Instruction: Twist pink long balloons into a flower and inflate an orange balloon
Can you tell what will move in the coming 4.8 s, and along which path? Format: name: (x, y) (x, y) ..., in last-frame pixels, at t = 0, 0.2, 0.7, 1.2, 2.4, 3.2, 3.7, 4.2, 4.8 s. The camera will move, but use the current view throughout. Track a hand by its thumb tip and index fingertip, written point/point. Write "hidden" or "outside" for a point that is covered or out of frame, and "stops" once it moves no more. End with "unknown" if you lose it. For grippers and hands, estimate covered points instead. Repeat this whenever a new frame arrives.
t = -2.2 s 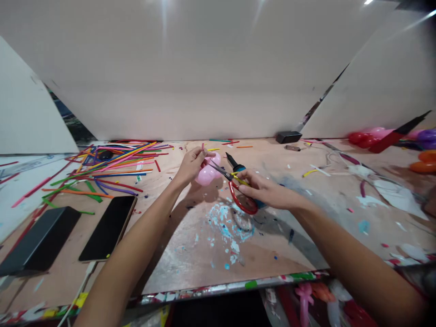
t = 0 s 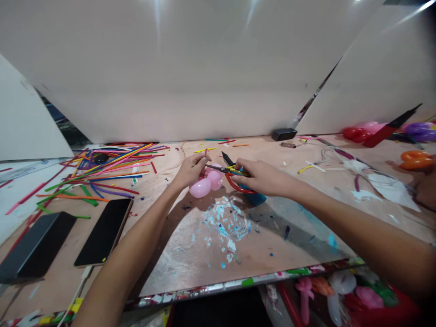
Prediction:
pink twisted balloon flower: (208, 182) (208, 182) (209, 185) (211, 185) (207, 176) (209, 168) (215, 161) (212, 171) (209, 170)
scissors with red and yellow handles: (234, 175) (236, 175) (237, 175) (263, 167) (263, 181) stops
left hand: (209, 157)/(210, 162) (209, 158)/(210, 163) (210, 158)/(210, 164) (217, 162)/(218, 168) (216, 170)/(219, 156) (215, 167)/(214, 165) (211, 160)/(211, 159) (211, 186)/(194, 151) (209, 193)/(207, 167)
right hand: (233, 176)/(237, 175) (236, 176)/(239, 175) (237, 175)/(240, 175) (260, 169)/(263, 169) (211, 167)/(208, 169) (215, 162)/(216, 165) (220, 166)/(222, 149) (223, 183)/(227, 163) (218, 190)/(221, 167)

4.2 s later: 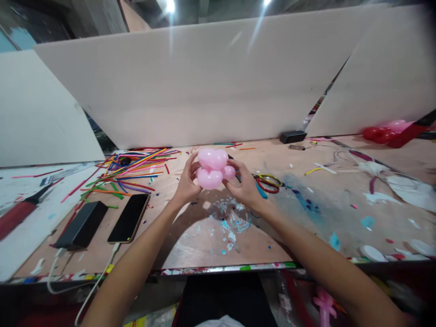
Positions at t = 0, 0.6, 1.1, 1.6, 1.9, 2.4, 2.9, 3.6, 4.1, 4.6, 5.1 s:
pink twisted balloon flower: (214, 169) (212, 169) (210, 168) (215, 177) (212, 180) (209, 180) (209, 178) (212, 177) (210, 179) (213, 184) (214, 184)
left hand: (212, 181)/(199, 153) (212, 188)/(209, 166) (214, 181)/(201, 163) (210, 179)/(219, 177) (218, 189)/(202, 166) (210, 177)/(199, 176) (205, 173)/(200, 180) (208, 178)/(205, 173) (210, 181)/(207, 177) (207, 184)/(207, 180) (215, 189)/(211, 182)
right hand: (224, 179)/(226, 162) (220, 185)/(222, 166) (219, 184)/(221, 170) (228, 169)/(228, 176) (223, 173)/(224, 175) (217, 185)/(217, 174) (213, 187)/(218, 172) (220, 185)/(222, 171) (219, 191)/(216, 180) (218, 179)/(217, 181) (214, 187)/(218, 181)

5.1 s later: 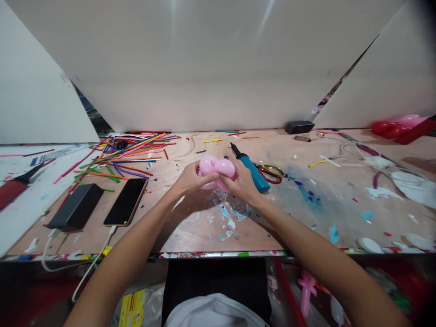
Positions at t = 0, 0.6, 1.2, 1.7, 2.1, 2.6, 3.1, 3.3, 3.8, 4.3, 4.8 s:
pink twisted balloon flower: (217, 172) (218, 173) (214, 160) (216, 171) (218, 165) (218, 165) (218, 168) (216, 167) (215, 167) (217, 171) (218, 170)
left hand: (218, 176)/(213, 170) (217, 172)/(213, 168) (212, 166)/(201, 151) (215, 173)/(210, 160) (219, 165)/(205, 160) (220, 174)/(212, 159) (217, 174)/(213, 158) (215, 167)/(207, 162) (205, 158)/(201, 164) (215, 166)/(208, 162) (213, 160)/(209, 161)
right hand: (216, 174)/(221, 168) (229, 159)/(224, 168) (218, 168)/(219, 167) (220, 175)/(218, 166) (222, 166)/(223, 158) (222, 160)/(221, 155) (221, 160)/(217, 157) (223, 160)/(218, 156) (224, 161)/(221, 156) (224, 158)/(223, 157) (230, 157)/(225, 155)

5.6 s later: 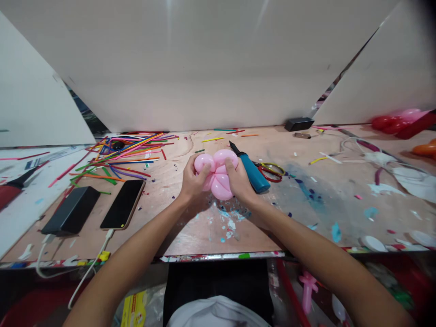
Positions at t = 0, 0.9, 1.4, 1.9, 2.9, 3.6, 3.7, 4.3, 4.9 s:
left hand: (210, 164)/(205, 157) (209, 160)/(212, 158) (213, 170)/(206, 156) (209, 175)/(209, 158) (216, 173)/(214, 166) (212, 166)/(214, 164) (211, 165)/(214, 166) (213, 165)/(214, 167) (211, 164)/(211, 164)
right hand: (228, 156)/(225, 160) (227, 157)/(223, 155) (217, 167)/(216, 159) (215, 169)/(215, 163) (217, 163)/(216, 164) (217, 165)/(218, 161) (217, 165)/(217, 160) (218, 164)/(218, 163) (218, 161)/(214, 161)

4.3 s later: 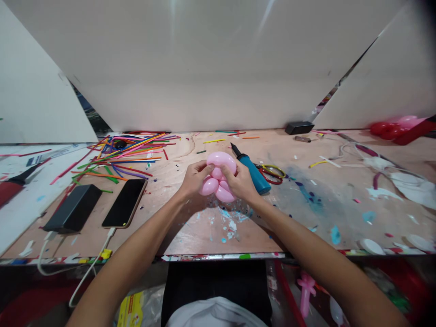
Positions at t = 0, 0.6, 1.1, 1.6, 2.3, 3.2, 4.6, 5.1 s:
pink twisted balloon flower: (219, 177) (218, 179) (221, 173) (221, 175) (222, 172) (220, 172) (224, 166) (216, 164)
left hand: (216, 166)/(217, 168) (214, 165)/(214, 165) (217, 163)/(217, 161) (216, 164)/(219, 164) (226, 175)/(220, 164) (221, 169)/(214, 154) (216, 169)/(214, 160) (222, 176)/(212, 159)
right hand: (221, 165)/(221, 164) (222, 162)/(216, 162) (225, 163)/(223, 159) (228, 159)/(221, 161) (228, 159)/(224, 161) (226, 160)/(227, 161) (246, 150)/(223, 154) (220, 174)/(224, 157)

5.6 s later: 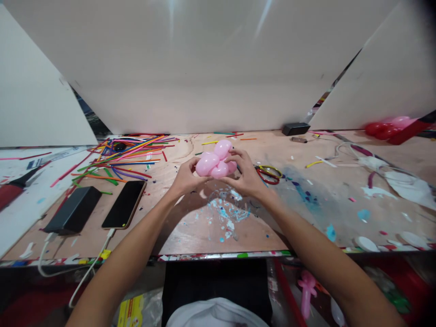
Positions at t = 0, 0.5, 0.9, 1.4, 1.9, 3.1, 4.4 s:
pink twisted balloon flower: (216, 161) (216, 162) (212, 164) (215, 162) (219, 161) (217, 181) (217, 178)
left hand: (216, 178)/(208, 164) (216, 177)/(212, 166) (212, 177)/(208, 164) (214, 173)/(209, 166) (219, 175)/(212, 160) (213, 181)/(217, 168) (215, 174)/(214, 156)
right hand: (218, 179)/(222, 163) (217, 177)/(222, 169) (216, 178)/(217, 166) (215, 173)/(223, 172) (218, 171)/(227, 169) (215, 181)/(221, 172) (216, 176)/(219, 169)

